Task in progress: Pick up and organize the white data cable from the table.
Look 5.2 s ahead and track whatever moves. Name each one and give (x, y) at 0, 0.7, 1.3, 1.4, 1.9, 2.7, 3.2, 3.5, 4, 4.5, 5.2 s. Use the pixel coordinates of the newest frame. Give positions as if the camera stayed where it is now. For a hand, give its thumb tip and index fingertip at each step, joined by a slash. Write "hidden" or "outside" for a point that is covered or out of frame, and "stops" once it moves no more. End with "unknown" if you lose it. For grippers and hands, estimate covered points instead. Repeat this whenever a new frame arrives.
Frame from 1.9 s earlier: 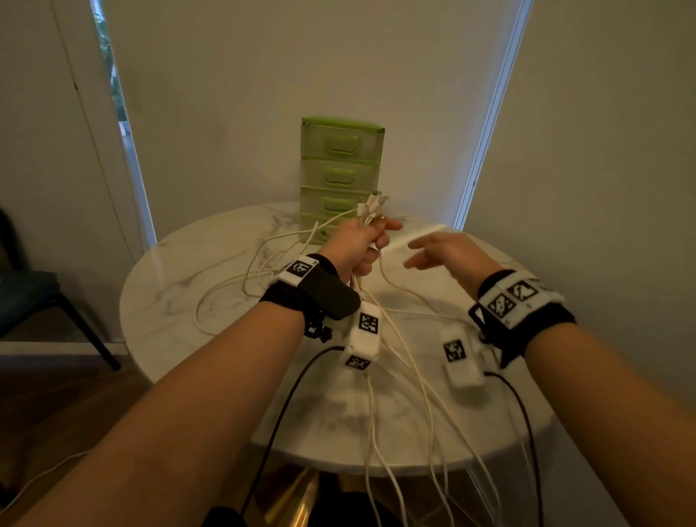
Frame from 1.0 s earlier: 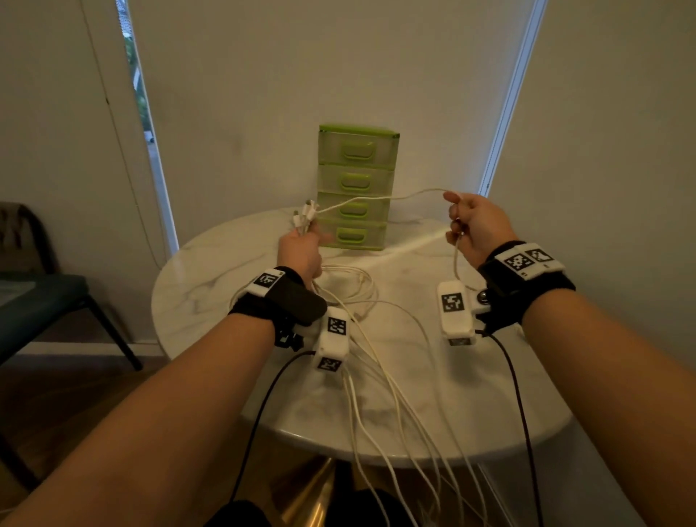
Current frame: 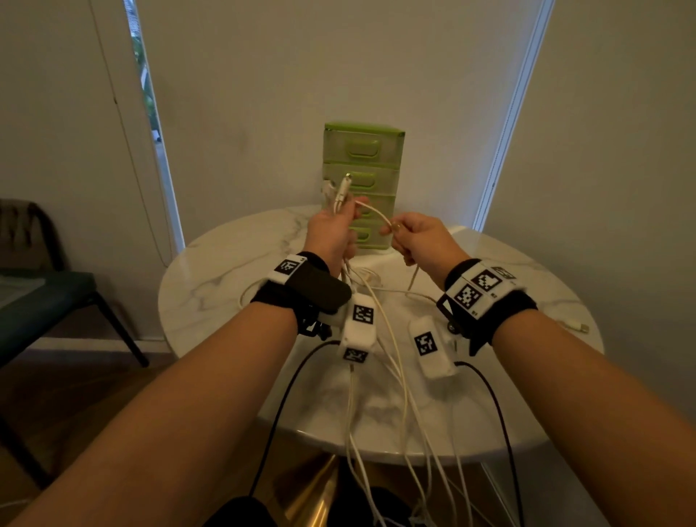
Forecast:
bunch of white data cables: (357, 278) (359, 277) (352, 298) (351, 298) (367, 262) (368, 270) (376, 271) (381, 274) (351, 292) (404, 328) (387, 350)
left hand: (350, 198)/(366, 204) (361, 208)/(366, 216) (382, 235)/(389, 252) (364, 222)/(381, 240) (341, 180)/(356, 187) (360, 188)/(373, 195) (362, 178)/(378, 206) (362, 168)/(367, 208) (325, 156)/(328, 182) (472, 245)/(454, 255) (358, 197)/(353, 207)
right hand: (393, 227)/(380, 233) (402, 268)/(391, 223) (385, 195)/(379, 203) (410, 200)/(397, 197) (412, 281)/(394, 281) (394, 241)/(383, 251) (378, 243)/(378, 252) (377, 245)/(379, 246) (444, 298)/(456, 323) (462, 267)/(452, 253) (551, 344)/(543, 356)

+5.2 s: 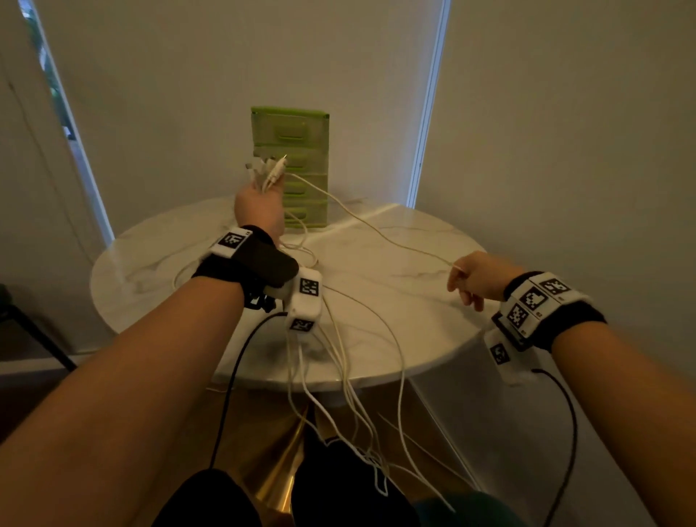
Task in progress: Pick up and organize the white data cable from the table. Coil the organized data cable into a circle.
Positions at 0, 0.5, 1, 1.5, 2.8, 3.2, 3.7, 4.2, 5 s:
bunch of white data cables: (324, 304) (346, 303) (314, 278) (314, 325) (277, 277) (279, 271) (293, 270) (291, 252) (317, 224)
left hand: (284, 169)/(282, 180) (361, 180)/(354, 188) (296, 181)/(300, 205) (245, 224)/(237, 245) (280, 222)/(290, 221) (266, 219)/(272, 224) (282, 190)/(290, 199) (267, 165)/(274, 189) (246, 128)/(229, 139)
right hand: (457, 282)/(450, 292) (374, 237)/(369, 233) (369, 233)/(375, 214) (318, 257)/(310, 257) (288, 232)/(286, 229) (336, 218)/(332, 224) (320, 258)/(300, 221) (331, 267)/(333, 285) (364, 259)/(368, 265)

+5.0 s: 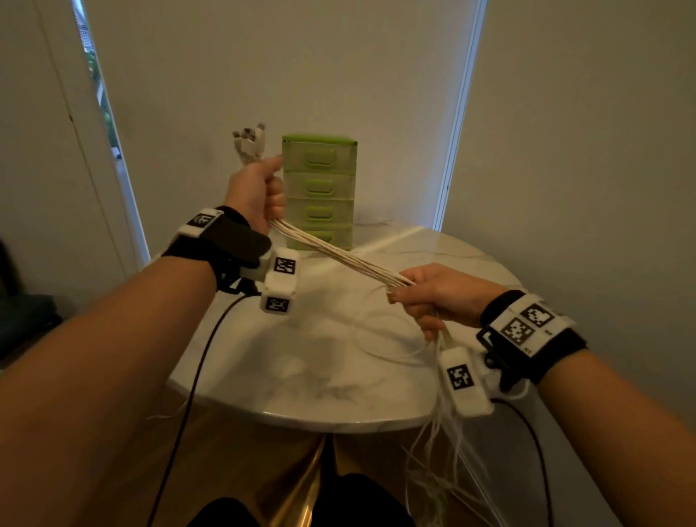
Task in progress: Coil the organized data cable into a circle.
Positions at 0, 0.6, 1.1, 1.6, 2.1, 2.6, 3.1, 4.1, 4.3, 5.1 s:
bunch of white data cables: (343, 256) (379, 263) (381, 259) (367, 247) (375, 242) (365, 255) (353, 255) (379, 241) (381, 268) (327, 228)
left hand: (277, 161)/(260, 173) (395, 274)/(390, 270) (352, 266)/(341, 268) (367, 269)/(367, 231) (347, 240)/(337, 247) (319, 234)/(318, 243) (301, 214)/(297, 226) (348, 231)/(331, 238) (363, 226)/(355, 233) (310, 201)/(318, 220)
right hand: (390, 294)/(395, 302) (390, 274)/(391, 283) (403, 284)/(412, 284) (383, 256)/(380, 265) (395, 270)/(395, 270) (419, 240)/(423, 253) (428, 259)/(420, 272) (400, 265)/(406, 277) (462, 320)/(474, 329) (340, 231)/(337, 241)

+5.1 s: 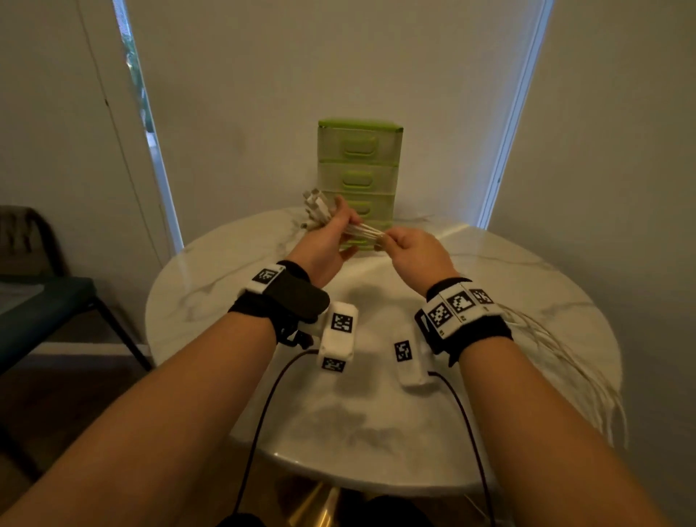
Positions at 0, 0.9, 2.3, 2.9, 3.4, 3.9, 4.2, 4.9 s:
bunch of white data cables: (365, 231) (369, 254) (369, 208) (371, 193) (368, 181) (350, 198) (338, 203) (364, 232)
left hand: (347, 199)/(356, 222) (377, 268)/(372, 261) (309, 201)/(321, 220) (307, 197)/(328, 217) (354, 195)/(363, 219) (272, 166)/(284, 181) (245, 159)/(268, 172) (375, 191)/(384, 203)
right hand: (381, 235)/(376, 246) (378, 245)/(370, 245) (427, 228)/(419, 243) (423, 237)/(417, 257) (383, 235)/(377, 237) (410, 250)/(410, 242) (405, 249)/(397, 249) (382, 268)/(371, 265)

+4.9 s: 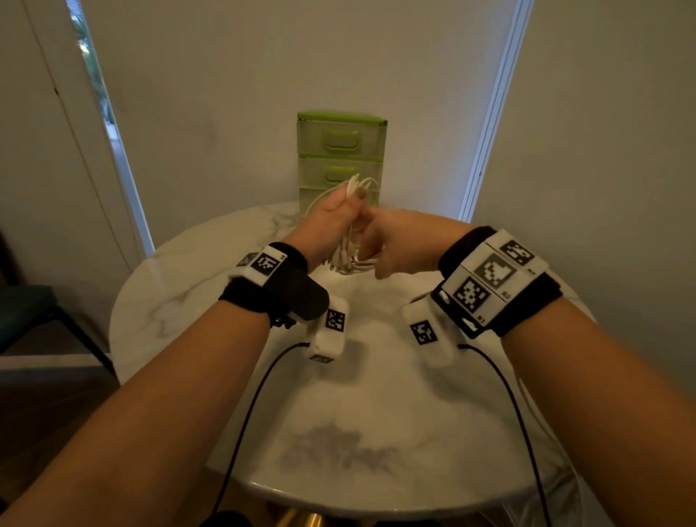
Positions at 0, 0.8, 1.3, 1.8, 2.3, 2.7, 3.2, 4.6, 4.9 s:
bunch of white data cables: (352, 234) (376, 263) (380, 252) (364, 259) (365, 266) (350, 252) (358, 240) (336, 208) (321, 203)
left hand: (362, 189)/(373, 202) (383, 263)/(375, 247) (362, 209)/(353, 232) (342, 214)/(332, 240) (338, 227)/(332, 253) (299, 223)/(295, 246) (302, 205)/(301, 239) (280, 201)/(278, 242) (233, 184)/(256, 221)
right hand: (372, 272)/(360, 268) (369, 263)/(359, 235) (378, 229)/(384, 228) (360, 246)/(366, 249) (368, 280)/(373, 268) (430, 303)/(422, 305) (413, 283)/(400, 293) (404, 233)/(390, 239) (388, 250)/(399, 247)

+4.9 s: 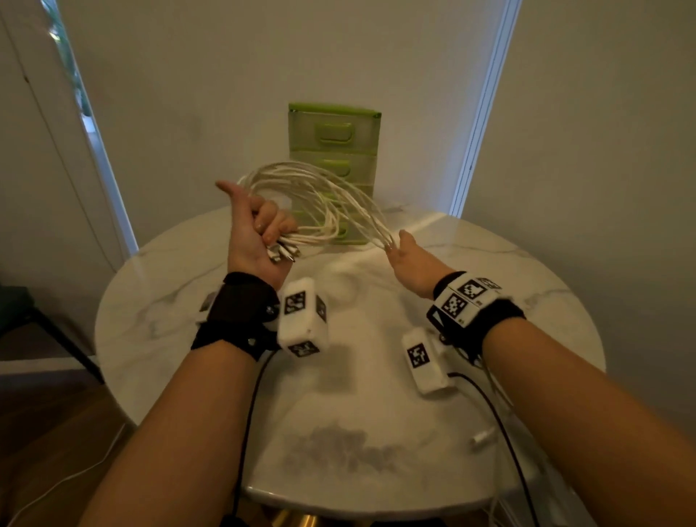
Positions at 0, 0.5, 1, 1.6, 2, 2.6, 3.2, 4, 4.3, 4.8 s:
bunch of white data cables: (318, 198) (326, 150) (381, 137) (352, 130) (378, 137) (363, 173) (352, 187) (373, 222) (373, 217) (376, 254)
left hand: (225, 178)/(252, 217) (229, 69)/(247, 115) (323, 38)/(326, 89) (257, 12)/(307, 55) (361, 51)/(377, 109) (377, 143)/(386, 150) (344, 111)/(360, 148) (354, 128)/(374, 191) (361, 175)/(383, 195) (360, 219)/(367, 230)
right hand: (386, 245)/(395, 242) (411, 234)/(404, 233) (372, 249)/(400, 191) (415, 223)/(399, 236) (363, 209)/(369, 225) (357, 215)/(337, 217) (374, 222)/(353, 230) (361, 159)/(381, 135) (383, 180)/(375, 197) (382, 229)/(386, 241)

